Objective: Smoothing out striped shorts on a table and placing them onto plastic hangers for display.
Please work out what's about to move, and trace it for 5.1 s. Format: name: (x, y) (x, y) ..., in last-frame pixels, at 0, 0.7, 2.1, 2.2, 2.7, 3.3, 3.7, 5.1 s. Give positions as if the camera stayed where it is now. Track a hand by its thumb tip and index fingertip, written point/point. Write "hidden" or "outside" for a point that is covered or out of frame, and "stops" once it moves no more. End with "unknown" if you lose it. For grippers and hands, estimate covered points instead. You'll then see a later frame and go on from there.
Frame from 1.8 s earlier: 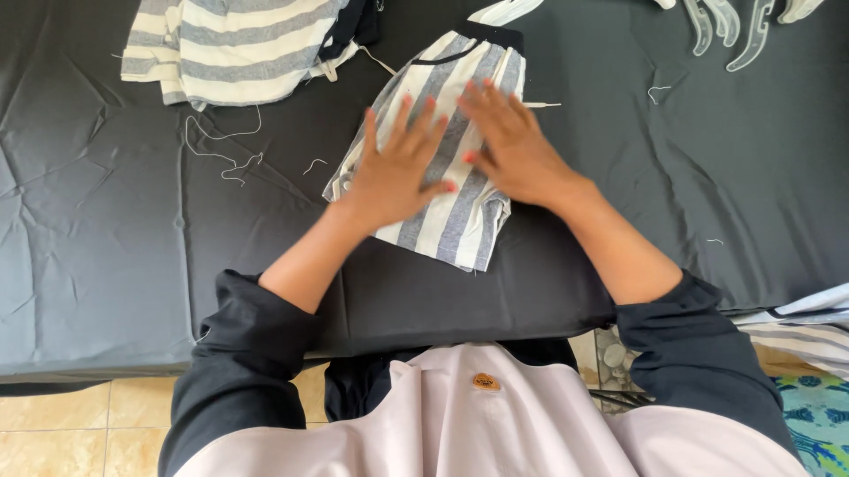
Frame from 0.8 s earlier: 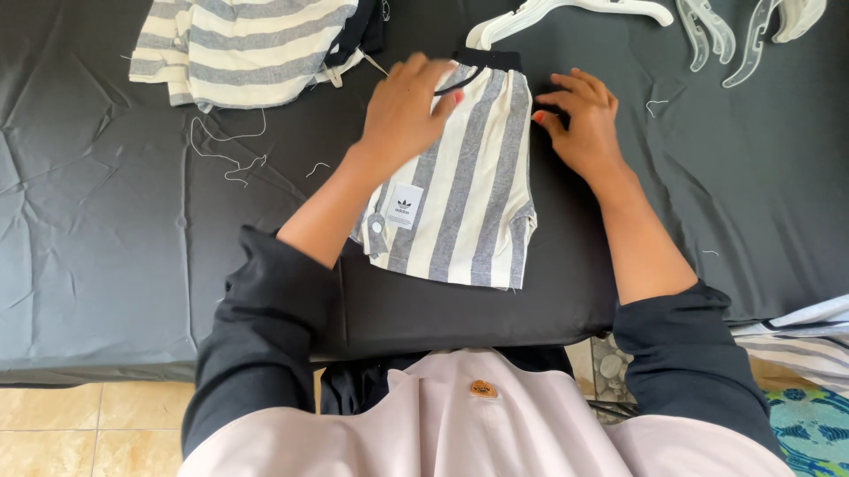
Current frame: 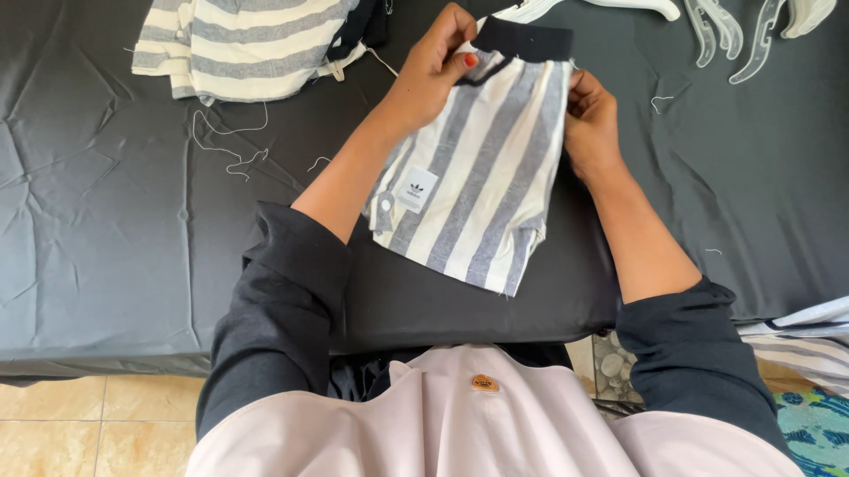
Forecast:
striped shorts with logo patch: (478, 159) (480, 208) (474, 206) (476, 204) stops
white fabric string: (385, 64) (385, 64) (385, 64) (385, 64) (385, 64) (385, 64) (385, 64) (392, 14)
left hand: (471, 54)/(466, 49) (491, 82)/(499, 82) (477, 187)/(478, 140) (478, 195)/(477, 147) (480, 196)/(480, 142) (481, 198)/(481, 141) (477, 203)/(488, 154) (476, 204)/(485, 154)
right hand: (544, 112)/(555, 98) (521, 123)/(531, 97) (520, 115)/(498, 99) (495, 115)/(484, 102) (490, 81)/(482, 87) (487, 71)/(485, 87) (473, 138)/(466, 132) (451, 60)/(433, 58)

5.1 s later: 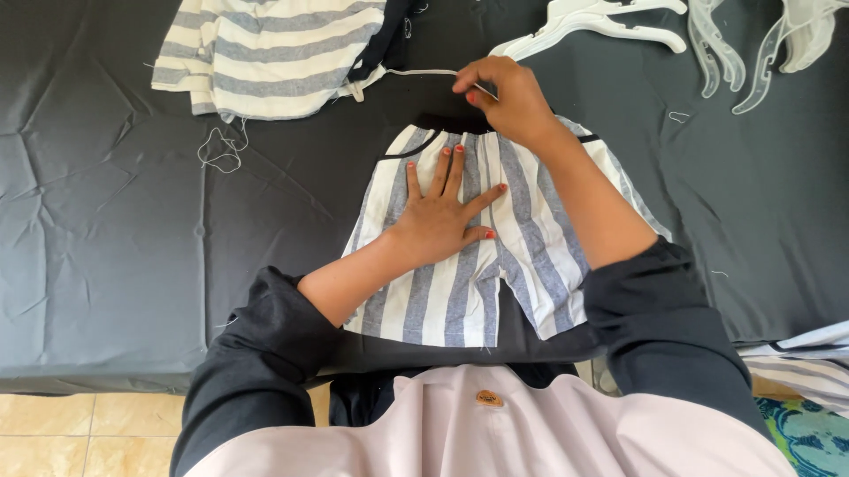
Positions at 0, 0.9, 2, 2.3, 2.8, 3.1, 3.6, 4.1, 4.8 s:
striped shorts with logo patch: (496, 228) (502, 225) (508, 207) (507, 205) (506, 207) (508, 206) (508, 207) (507, 207) (516, 222)
clear plastic hanger: (783, 27) (783, 27) (821, 11) (817, 8) outside outside outside (804, 4) (801, 28)
white fabric string: (451, 73) (435, 86) stops
left hand: (494, 233)/(503, 183) (438, 144)/(433, 125) (435, 121)/(450, 94) (428, 123)/(458, 83) (421, 126)/(453, 85) (427, 126)/(449, 96) (446, 130)/(460, 116) (443, 119)/(456, 117) (463, 163)/(501, 188)
right hand: (475, 93)/(457, 90) (573, 147)/(580, 127) (789, 78)/(818, 60) (776, 98)/(800, 63) (823, 104)/outside (848, 56)/outside outside outside (782, 13)/(788, 11)

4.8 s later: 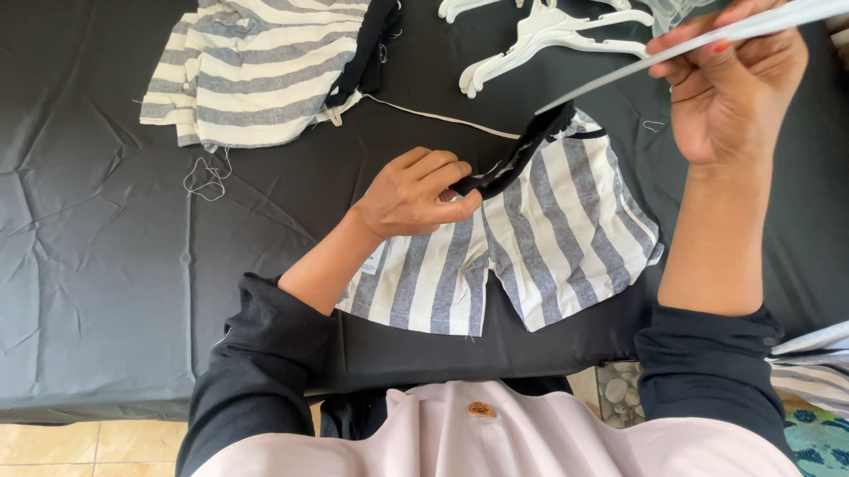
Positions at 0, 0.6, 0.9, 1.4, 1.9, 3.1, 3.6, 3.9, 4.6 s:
clear plastic hanger: (716, 37) (605, 103) (606, 111) (588, 86) (605, 80) (590, 93) (592, 102) (598, 109) (527, 126)
left hand: (438, 176)/(474, 196) (447, 173)/(465, 193) (431, 169)/(465, 184) (427, 167)/(468, 187) (407, 140)/(430, 151) (400, 116)/(398, 123) (395, 111)/(393, 121) (398, 114)/(394, 122) (428, 139)/(430, 142)
right hand: (709, 25)/(715, 23) (601, 97)/(613, 84) (603, 101)/(611, 88) (615, 83)/(634, 70) (622, 83)/(661, 59) (625, 90)/(631, 89) (625, 103)/(629, 100) (634, 106)/(633, 116) (537, 119)/(550, 119)

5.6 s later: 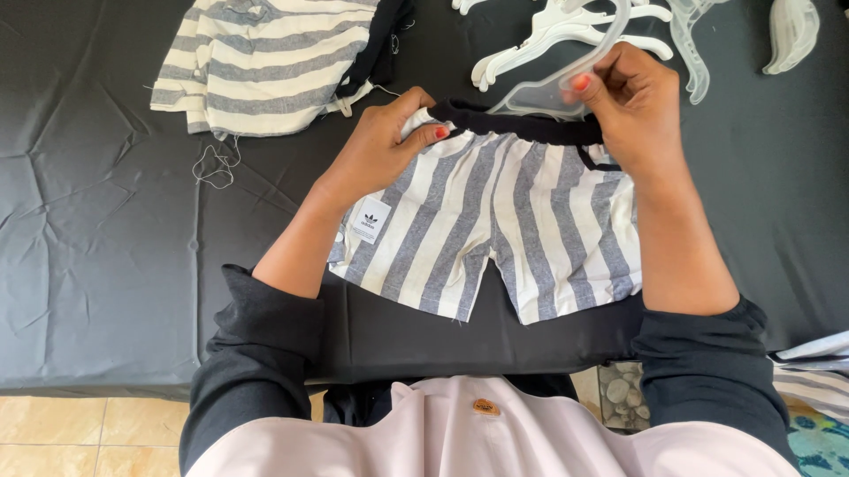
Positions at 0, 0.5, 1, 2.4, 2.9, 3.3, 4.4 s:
striped shorts with logo patch: (494, 209) (486, 193) (501, 155) (535, 110) (539, 110) (530, 125) (560, 143)
clear plastic hanger: (550, 93) (521, 68) (556, 27) hidden hidden hidden hidden
left hand: (445, 129)/(437, 119) (424, 105)/(426, 98) (413, 128)/(401, 59) (385, 139)/(389, 114) (377, 157)/(399, 124) (408, 128)/(407, 59) (428, 139)/(419, 88)
right hand: (573, 75)/(580, 80) (575, 123)/(577, 71) (612, 73)/(630, 68) (709, 36)/(726, 45) (706, 34)/(722, 55) (698, 50)/(719, 64) (699, 67)/(748, 34)

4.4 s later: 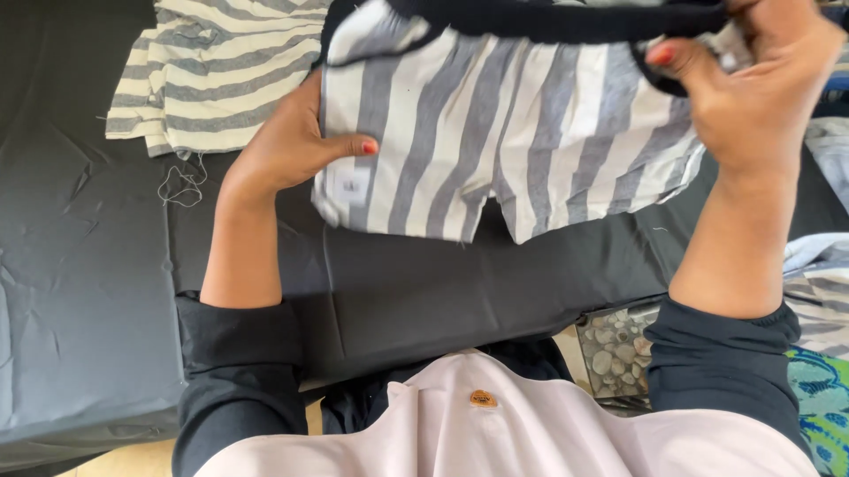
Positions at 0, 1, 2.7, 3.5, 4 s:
striped shorts with logo patch: (507, 126) (592, 114) outside outside outside
left hand: (378, 139)/(361, 89) (375, 104)/(379, 107) (714, 284)/(717, 284) (706, 307)/(709, 298) (692, 314)/(702, 281)
right hand: (626, 35)/outside (768, 60)/outside unknown

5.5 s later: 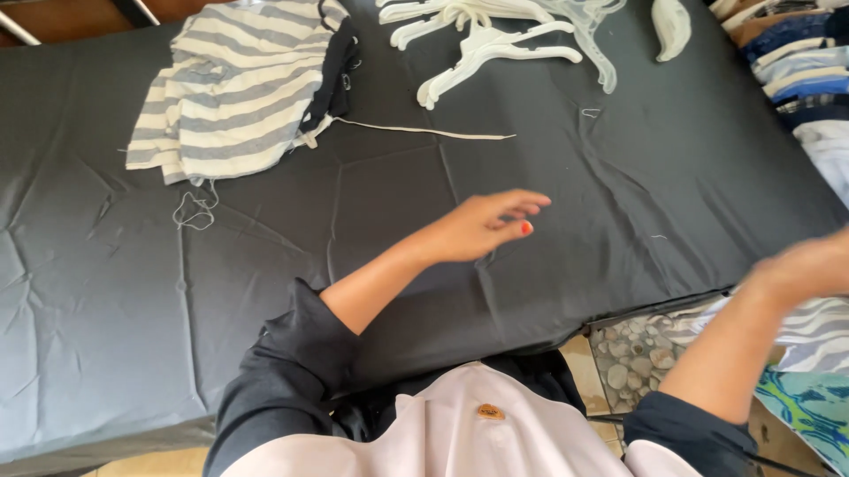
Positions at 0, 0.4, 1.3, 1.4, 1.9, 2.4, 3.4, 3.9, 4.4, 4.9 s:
striped shorts with buttoned pockets: (255, 90) (255, 90) (234, 74) (228, 76) (221, 55) (232, 90) (411, 172) (444, 229) (446, 236) (447, 236)
left hand: (530, 229)/(546, 201) (433, 171)/(439, 146) (251, 100)/(250, 89) (242, 92)/(242, 95) (197, 31)/(202, 31) outside/(126, 34) (263, 104)/(259, 130) (416, 218)/(411, 172) (371, 164)/(376, 167) (361, 129)/(373, 139)

